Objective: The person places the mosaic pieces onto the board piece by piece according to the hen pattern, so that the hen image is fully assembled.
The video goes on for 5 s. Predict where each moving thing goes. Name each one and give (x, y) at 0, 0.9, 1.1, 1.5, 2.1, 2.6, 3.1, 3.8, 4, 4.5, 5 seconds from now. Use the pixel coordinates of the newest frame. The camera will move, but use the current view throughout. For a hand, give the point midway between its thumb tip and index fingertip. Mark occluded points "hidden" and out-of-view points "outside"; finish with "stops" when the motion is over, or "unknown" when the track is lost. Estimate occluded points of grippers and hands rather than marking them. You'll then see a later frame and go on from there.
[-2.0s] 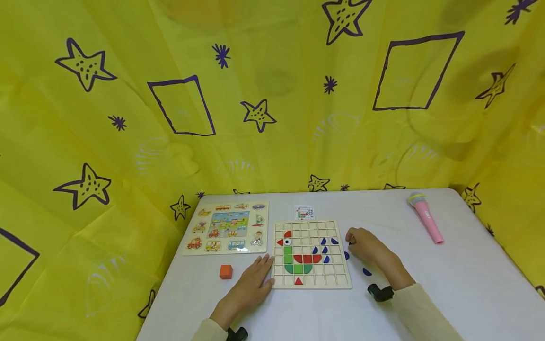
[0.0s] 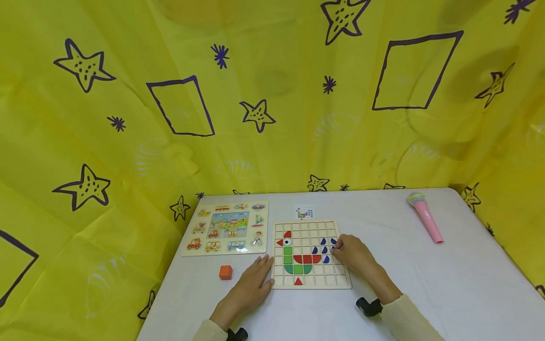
right hand: (339, 253) (348, 250) (355, 247) (352, 258) (356, 255) (360, 252) (361, 255) (346, 261) stops

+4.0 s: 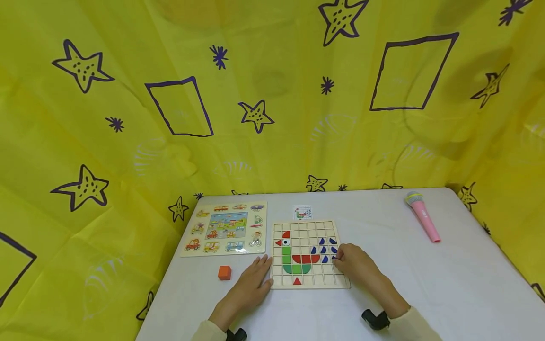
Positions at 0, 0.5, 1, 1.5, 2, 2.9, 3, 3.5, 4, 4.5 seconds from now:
blue semicircle mosaic piece: hidden hidden hidden hidden (365, 271) (363, 269) (363, 269) (359, 267) (340, 265) hidden
right hand: (341, 263) (341, 263) (341, 262) (348, 261) (371, 265) (367, 273) (368, 273) (364, 271) (346, 272) unknown

